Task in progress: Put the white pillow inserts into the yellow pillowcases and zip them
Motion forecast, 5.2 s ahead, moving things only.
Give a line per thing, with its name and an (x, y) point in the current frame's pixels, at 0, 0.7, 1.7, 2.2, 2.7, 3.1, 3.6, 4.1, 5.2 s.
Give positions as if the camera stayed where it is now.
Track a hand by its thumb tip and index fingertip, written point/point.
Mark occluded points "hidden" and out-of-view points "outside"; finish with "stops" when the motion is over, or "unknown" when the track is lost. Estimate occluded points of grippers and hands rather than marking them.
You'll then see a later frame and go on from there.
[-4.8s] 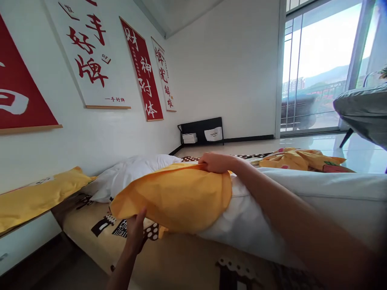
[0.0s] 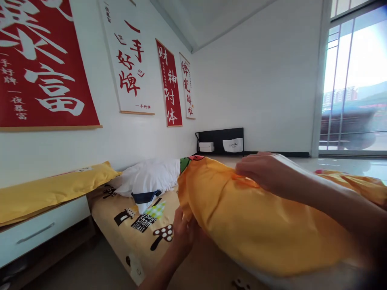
white pillow insert with navy patch: (308, 280) (348, 275) (343, 268) (340, 265) (352, 251) (329, 238) (322, 229) (330, 231) (321, 225)
yellow pillowcase with rabbit print: (254, 213) (265, 205) (272, 184) (199, 172) (176, 178) (174, 177) (187, 171) (189, 171) (204, 169)
left hand: (194, 220)/(193, 208) (184, 187)/(184, 186) (205, 173)/(203, 178) (179, 166)/(172, 159) (225, 179)/(221, 177) (216, 168)/(214, 171) (230, 162)/(227, 165) (220, 169)/(219, 167) (201, 186)/(203, 186)
right hand: (242, 169)/(248, 179) (260, 166)/(265, 180) unknown

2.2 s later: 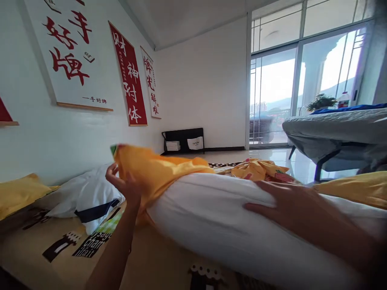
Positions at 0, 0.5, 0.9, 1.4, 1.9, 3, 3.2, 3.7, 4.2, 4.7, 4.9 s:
white pillow insert with navy patch: (248, 226) (251, 215) (244, 208) (241, 202) (245, 202) (242, 199) (242, 196) (241, 199) (240, 199) (241, 203) (242, 202)
yellow pillowcase with rabbit print: (154, 173) (127, 184) (125, 184) (140, 175) (144, 174) (162, 169) (152, 170) (160, 173) (169, 189) (168, 190) (165, 190)
left hand: (131, 170)/(122, 164) (177, 177)/(175, 175) (171, 167)/(170, 171) (182, 160)/(180, 163) (174, 168)/(175, 166) (159, 187)/(162, 186) (175, 174)/(177, 171) (192, 176)/(194, 173) (186, 194)/(189, 188) (199, 228)/(200, 227) (205, 218)/(203, 220)
right hand: (243, 202)/(248, 187) (211, 210)/(203, 184) (178, 206)/(172, 183) (189, 181)/(191, 169) (191, 186)/(189, 170) (199, 175)/(203, 169) (194, 178)/(195, 170) (200, 173)/(201, 172) (204, 219)/(204, 194) (214, 210)/(210, 208) (217, 213)/(212, 205)

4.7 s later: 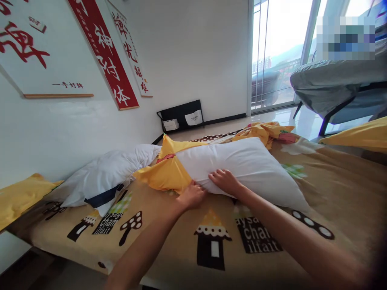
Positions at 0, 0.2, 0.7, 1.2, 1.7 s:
white pillow insert with navy patch: (242, 169) (242, 168) (244, 159) (242, 171) (237, 178)
yellow pillowcase with rabbit print: (166, 169) (163, 170) (167, 167) (167, 180) (168, 190)
left hand: (201, 198)/(202, 197) (206, 188)/(205, 190) (212, 175)/(212, 180) (221, 180)/(216, 184) (184, 171)/(183, 168)
right hand: (214, 180)/(211, 179) (217, 182)/(212, 175) (214, 163)/(210, 161) (224, 191)/(224, 194) (252, 159)/(257, 169)

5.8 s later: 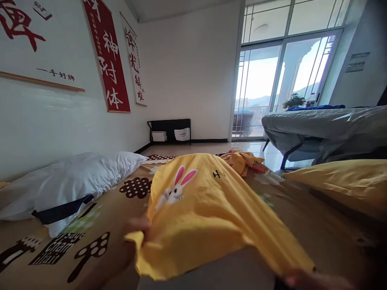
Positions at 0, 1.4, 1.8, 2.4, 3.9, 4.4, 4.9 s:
white pillow insert with navy patch: (212, 274) (212, 274) (212, 274) (212, 274) hidden (208, 221) (201, 232)
yellow pillowcase with rabbit print: (206, 213) (195, 208) (200, 187) (205, 166) (199, 175) stops
left hand: (147, 233)/(136, 249) (198, 289)/(206, 261) (162, 211)/(175, 203) (153, 158)/(150, 163) unknown

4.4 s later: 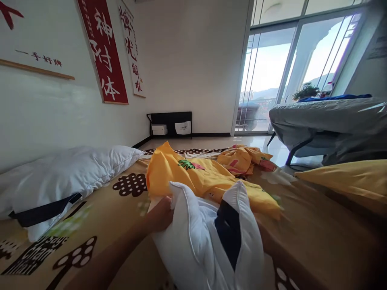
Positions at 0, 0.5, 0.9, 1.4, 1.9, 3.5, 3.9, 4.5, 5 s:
white pillow insert with navy patch: (209, 242) (200, 263) (205, 264) (199, 246) (202, 260) (196, 277) (194, 258) (196, 245) (194, 271)
yellow pillowcase with rabbit print: (203, 177) (203, 177) (203, 177) (203, 177) (203, 177) (196, 181) (195, 178) (186, 173) (193, 178)
left hand: (179, 210)/(174, 214) (183, 230)/(186, 210) (171, 222)/(184, 203) (204, 180)/(194, 193) (203, 198)/(193, 204) (179, 196)/(180, 184) (170, 178)/(176, 173) (156, 194)/(154, 198) (169, 184)/(172, 186)

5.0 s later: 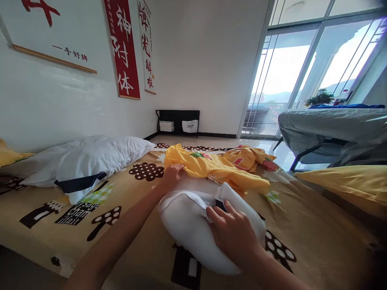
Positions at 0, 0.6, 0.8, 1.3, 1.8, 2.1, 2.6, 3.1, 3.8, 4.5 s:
white pillow insert with navy patch: (206, 226) (205, 225) (208, 219) (209, 202) (210, 207) (208, 205) (210, 205) (218, 202) (214, 202) (217, 203)
yellow pillowcase with rabbit print: (206, 165) (209, 167) (212, 166) (214, 163) (215, 166) (212, 162) (205, 163) (208, 158) (212, 161) (212, 163)
left hand: (183, 170)/(185, 173) (183, 172)/(185, 166) (192, 169)/(192, 167) (186, 165)/(187, 161) (192, 164)/(192, 159) (181, 168)/(181, 165) (166, 176)/(162, 174) (180, 168)/(180, 168) (179, 164)/(177, 164) (180, 175)/(181, 175)
right hand: (214, 217)/(207, 215) (212, 210)/(207, 210) (206, 197)/(206, 199) (211, 181)/(212, 183) (205, 178)/(206, 179) (209, 176)/(213, 179) (210, 174)/(213, 177) (223, 173)/(227, 178) (215, 174)/(219, 178) (220, 172)/(225, 176)

